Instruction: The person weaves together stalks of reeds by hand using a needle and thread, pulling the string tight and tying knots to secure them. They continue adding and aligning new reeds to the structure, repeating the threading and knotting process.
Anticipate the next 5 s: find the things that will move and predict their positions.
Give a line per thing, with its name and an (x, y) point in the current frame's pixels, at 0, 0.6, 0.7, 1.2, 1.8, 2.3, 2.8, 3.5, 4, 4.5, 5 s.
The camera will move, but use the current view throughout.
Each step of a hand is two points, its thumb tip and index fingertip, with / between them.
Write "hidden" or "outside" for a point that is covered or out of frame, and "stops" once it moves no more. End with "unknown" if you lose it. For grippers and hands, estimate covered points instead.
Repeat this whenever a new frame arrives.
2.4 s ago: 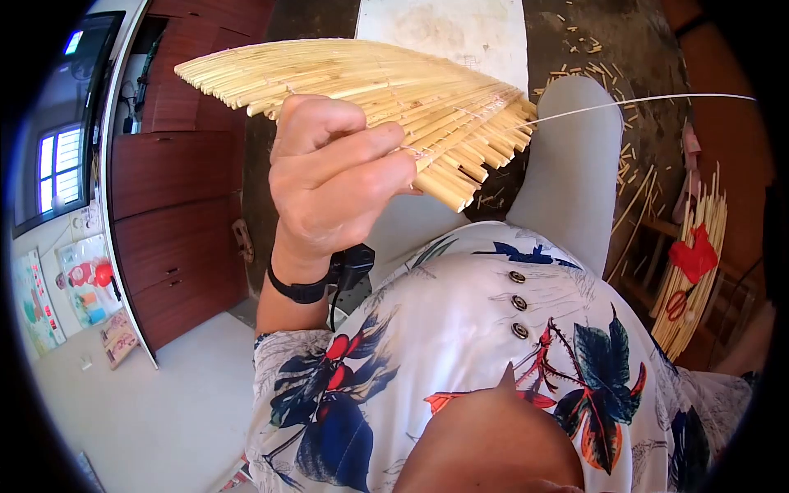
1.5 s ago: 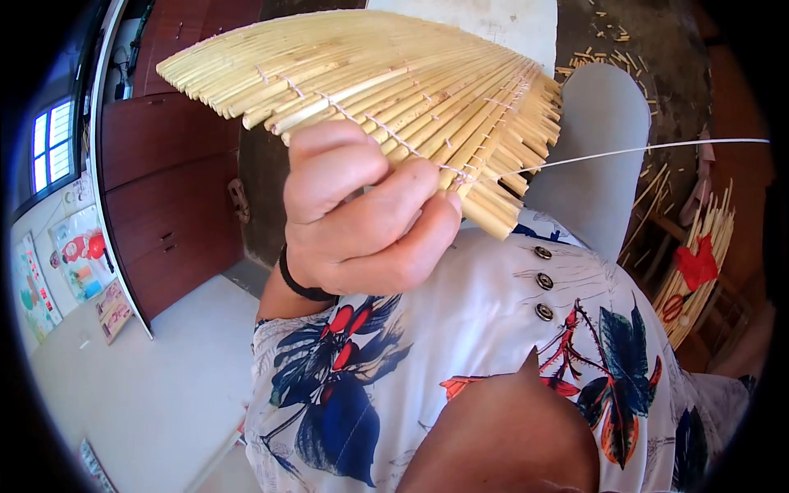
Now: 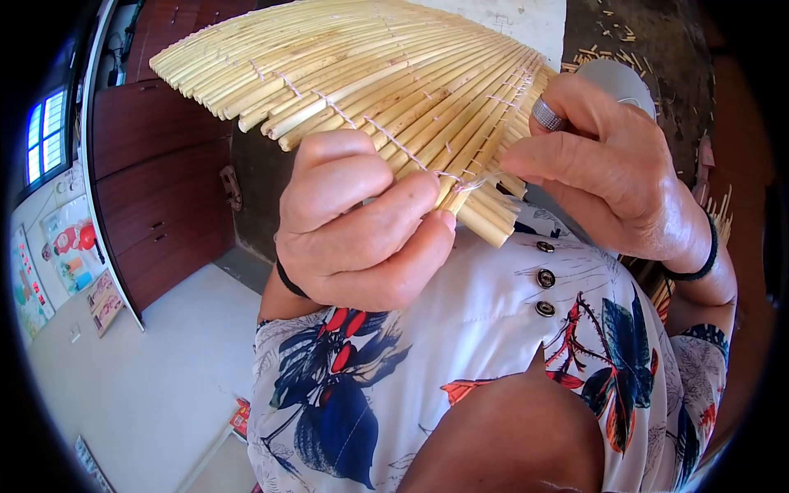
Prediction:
woven reed panel: (382, 84) (378, 96) (375, 98) (374, 104) (374, 104) (375, 106) (381, 110) (374, 125) (374, 127) (377, 132) (372, 125)
needle with white thread: (487, 176) (486, 173) (486, 188) (485, 208) (490, 211) (498, 178) (481, 193) (490, 214) stops
left hand: (441, 204)/(447, 221) (442, 211)/(442, 223) (443, 215)/(442, 225) (444, 217)/(439, 229) (440, 221)/(438, 238) (445, 220)/(439, 238) (428, 222)/(433, 231) (413, 217)/(413, 236) (425, 225)/(426, 241) stops
right hand: (539, 169)/(515, 147) (522, 183)/(513, 166) (525, 191)/(515, 178) (529, 209)/(514, 193) (530, 215)/(514, 209) (535, 186)/(539, 167) (526, 186)/(513, 168) (541, 193)/(522, 185) (557, 192)/(522, 180) (554, 196)/(520, 172) (558, 208)/(509, 172)

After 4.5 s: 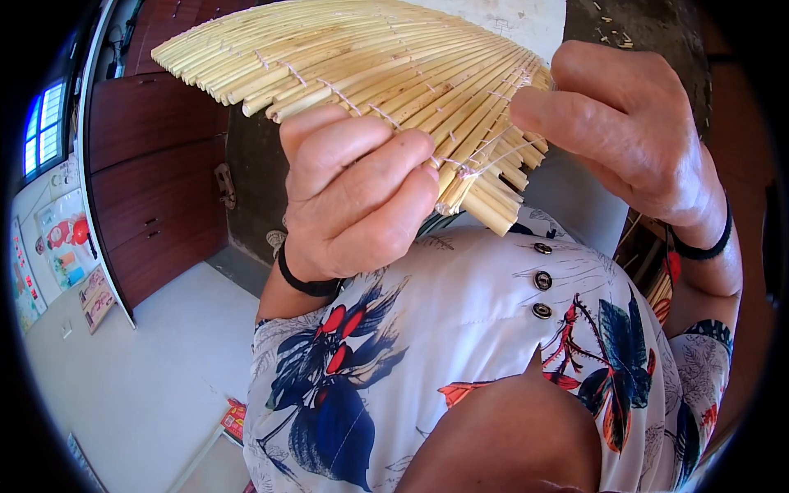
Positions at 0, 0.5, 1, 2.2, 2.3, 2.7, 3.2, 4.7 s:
woven reed panel: (382, 76) (378, 71) (369, 37) outside outside outside outside outside
needle with white thread: (494, 144) (490, 139) (492, 97) hidden hidden hidden outside (671, 8)
left hand: (431, 173)/(432, 173) (427, 172)/(430, 171) (441, 140)/(441, 120) unknown
right hand: (547, 135)/(514, 100) (552, 144)/(504, 94) (548, 71)/(508, 42) unknown

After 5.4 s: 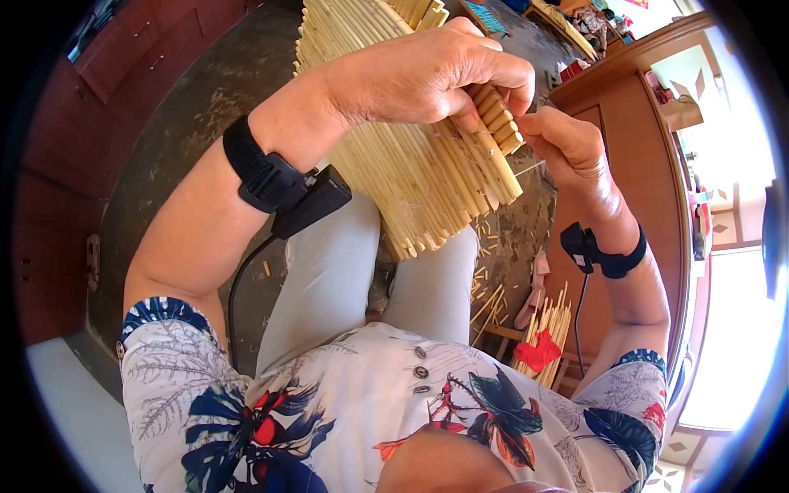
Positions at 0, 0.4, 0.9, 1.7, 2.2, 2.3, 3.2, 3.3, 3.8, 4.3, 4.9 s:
woven reed panel: (401, 133) (398, 134) (402, 119) (410, 57) (399, 62) (417, 56) (393, 157) (396, 156) (420, 150) (418, 141) (426, 130)
needle with white thread: (530, 168) (529, 167) (536, 167) (484, 96) (489, 115) (438, 63) (391, 251) (390, 252) (403, 234) (413, 227) (414, 215)
left hand: (485, 102)/(514, 104) (480, 102)/(510, 102) (473, 98)/(513, 85) (424, 84)/(417, 39) (407, 48)/(412, 27) (417, 43)/(424, 27) (385, 215)/(393, 198) (387, 213)/(395, 199) (401, 198)/(414, 187) (407, 198)/(416, 184) (410, 184)/(416, 173)
right hand: (526, 135)/(518, 128) (526, 134)/(517, 127) (530, 130)/(524, 126) (513, 146)/(495, 112) (599, 165)/(594, 145) (583, 161)/(586, 142) (403, 237)/(397, 231) (402, 236)/(398, 228) (412, 230)/(408, 231) (426, 223)/(415, 224) (427, 208)/(417, 212)

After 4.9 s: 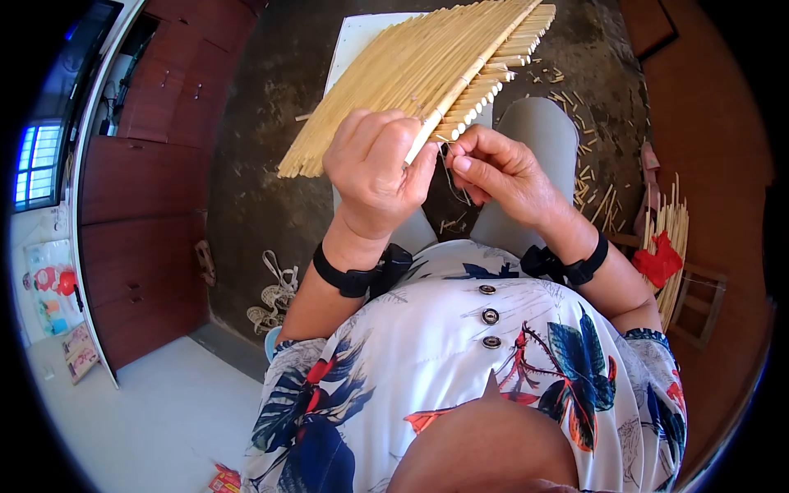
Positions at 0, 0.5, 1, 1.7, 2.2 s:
woven reed panel: (413, 74) (424, 35) (429, 25) (377, 14) (346, 15)
needle with white thread: (446, 166) (401, 118) (405, 88) (383, 68) (341, 25)
left hand: (426, 137)/(420, 127) (387, 96)/(368, 88) (383, 62)/(369, 44) (333, 24)/(313, 19) (296, 16)/(272, 18)
right hand: (456, 155)/(450, 160) (410, 117)/(410, 126) (419, 85)/(428, 99) (439, 107)/(441, 125) (352, 32)/(354, 43)

